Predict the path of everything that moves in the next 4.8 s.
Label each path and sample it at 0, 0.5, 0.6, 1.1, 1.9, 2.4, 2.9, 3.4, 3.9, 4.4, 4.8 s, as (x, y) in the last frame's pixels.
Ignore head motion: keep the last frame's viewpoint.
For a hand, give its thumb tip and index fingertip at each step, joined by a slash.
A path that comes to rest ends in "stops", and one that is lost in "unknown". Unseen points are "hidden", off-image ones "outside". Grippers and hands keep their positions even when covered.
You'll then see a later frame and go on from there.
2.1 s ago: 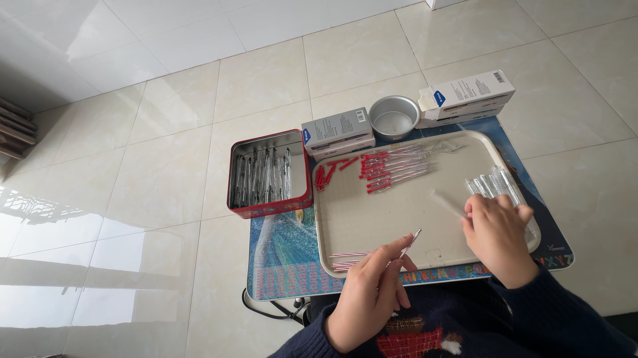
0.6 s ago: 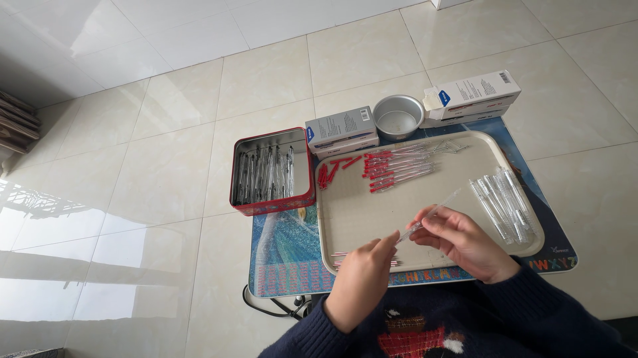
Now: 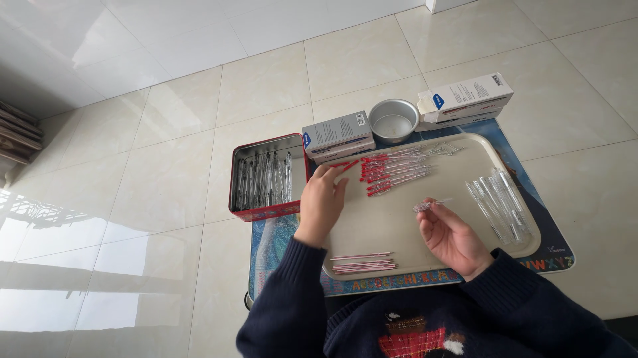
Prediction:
clear pen barrel: (432, 205) (437, 205) (437, 205) (436, 206) (433, 212) (437, 208) (433, 215) (436, 216) (435, 216) (403, 180) (401, 186)
red pen plunger: (350, 166) (355, 170) (353, 197) (397, 220) (401, 221) (407, 223) (403, 229) (405, 230) (403, 229) (378, 188) (375, 196)
left hand: (345, 181)/(343, 171) (342, 181)/(343, 178) (357, 194)/(357, 191) (379, 225)/(384, 222) (387, 225)/(388, 220) (404, 232)/(399, 223) (397, 231)/(397, 228) (399, 235)/(397, 232) (401, 237)/(394, 233) (372, 184)/(371, 179) (369, 197)/(367, 192)
right hand: (436, 206)/(425, 200) (435, 209)/(427, 201) (433, 208)/(425, 202) (432, 210)/(424, 203) (423, 218)/(416, 213) (423, 219)/(415, 215) (421, 220)/(414, 218) (419, 222)/(409, 221) (419, 221)/(409, 220) (430, 208)/(415, 204) (431, 207)/(418, 204)

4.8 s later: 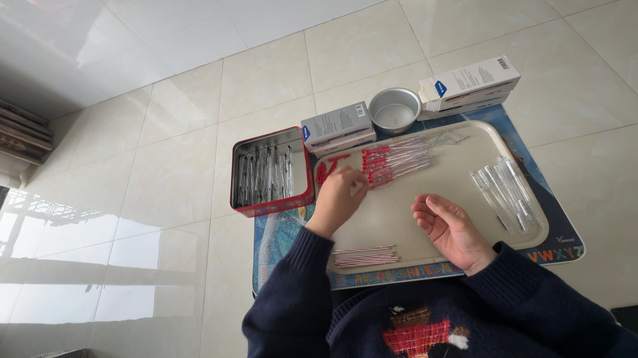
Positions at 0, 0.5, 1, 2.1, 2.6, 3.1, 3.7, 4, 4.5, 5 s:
red ink refill: hidden hidden (370, 257) (436, 278) (437, 277) (435, 271) (411, 267) (409, 267) (390, 252) (387, 252)
small metal spring: hidden hidden (461, 144) (458, 245) (458, 253) (450, 260) (425, 254) (422, 254) (403, 241) (400, 243)
clear pen barrel: hidden hidden hidden hidden hidden (489, 207) (456, 216) stops
clear pen barrel: hidden hidden hidden hidden hidden hidden hidden (494, 194) (461, 203) (478, 227)
left hand: (367, 191)/(365, 187) (365, 253)/(361, 250) (361, 254)/(356, 254) (414, 300)/(442, 269) (418, 294)/(441, 267) (417, 289)/(435, 269) (398, 283)/(413, 264) (395, 282)/(410, 264) (378, 270)/(393, 252) (374, 266)/(390, 252)
right hand: (433, 199)/(419, 196) (450, 203)/(443, 196) (470, 145)/(467, 139) (465, 245)/(459, 242) (455, 267)/(449, 262) (474, 246)/(467, 224) (465, 225)/(473, 215) (495, 209)/(513, 209) (474, 224)/(467, 219) (473, 244)/(467, 230)

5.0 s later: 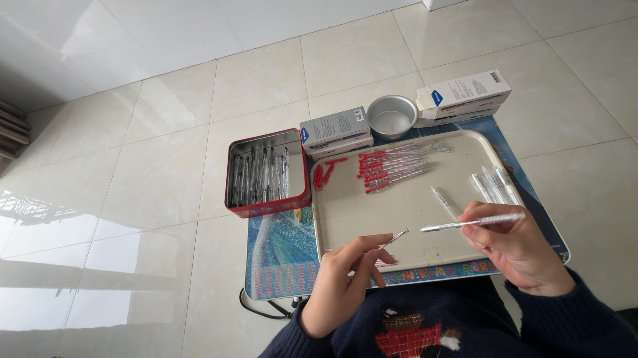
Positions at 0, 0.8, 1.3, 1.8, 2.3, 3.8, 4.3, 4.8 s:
red ink refill: (389, 242) (399, 249) (394, 244) hidden hidden hidden hidden hidden
clear pen barrel: (473, 223) (458, 216) (424, 228) (416, 205) (417, 208) (413, 219) (415, 215) (414, 221)
red pen plunger: hidden hidden hidden hidden (323, 169) (385, 232) (385, 226) (386, 235)
left hand: (376, 256)/(392, 242) (385, 261)/(402, 249) (403, 244)/(400, 226) (328, 181)/(328, 178) (329, 181)/(331, 183) (385, 234)/(389, 218) (381, 230)/(381, 216) (383, 240)/(387, 222)
right hand: (467, 239)/(462, 225) (474, 214)/(460, 210) (424, 230)/(417, 230) (415, 204)/(407, 200) (414, 208)/(406, 204) (412, 218)/(405, 220) (409, 215)/(401, 217) (404, 227)/(400, 227)

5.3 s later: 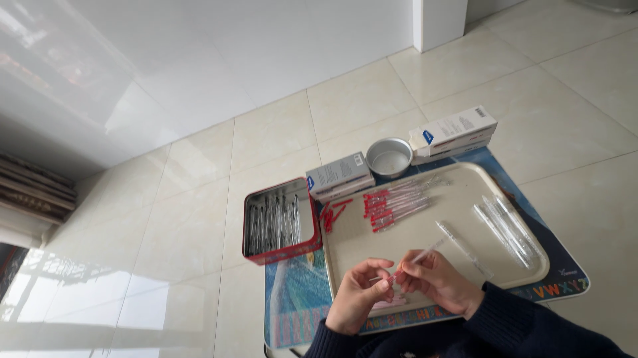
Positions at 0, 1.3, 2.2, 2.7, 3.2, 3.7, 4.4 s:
clear pen barrel: (465, 249) (465, 249) (465, 249) (465, 249) (465, 249) (465, 249) (453, 234)
clear pen barrel: (419, 258) (406, 220) stops
red pen plunger: (392, 274) (383, 233) stops
red ink refill: hidden (362, 284) (344, 248) (335, 240) (413, 261) (416, 262) (406, 257)
small metal spring: hidden hidden (428, 178) (448, 204) (448, 257) (431, 259) (421, 252)
left hand: (388, 285)/(390, 266) (348, 281)/(348, 273) (334, 260)/(334, 257) (329, 257)/(330, 253) (405, 264)/(405, 261) (408, 267)/(408, 261) (394, 263)/(394, 259)
right hand: (404, 269)/(401, 272) (422, 249)/(410, 251) (436, 181)/(436, 178) (451, 208)/(441, 215) (456, 259)/(441, 263) (443, 268)/(428, 257) (453, 253)/(456, 234)

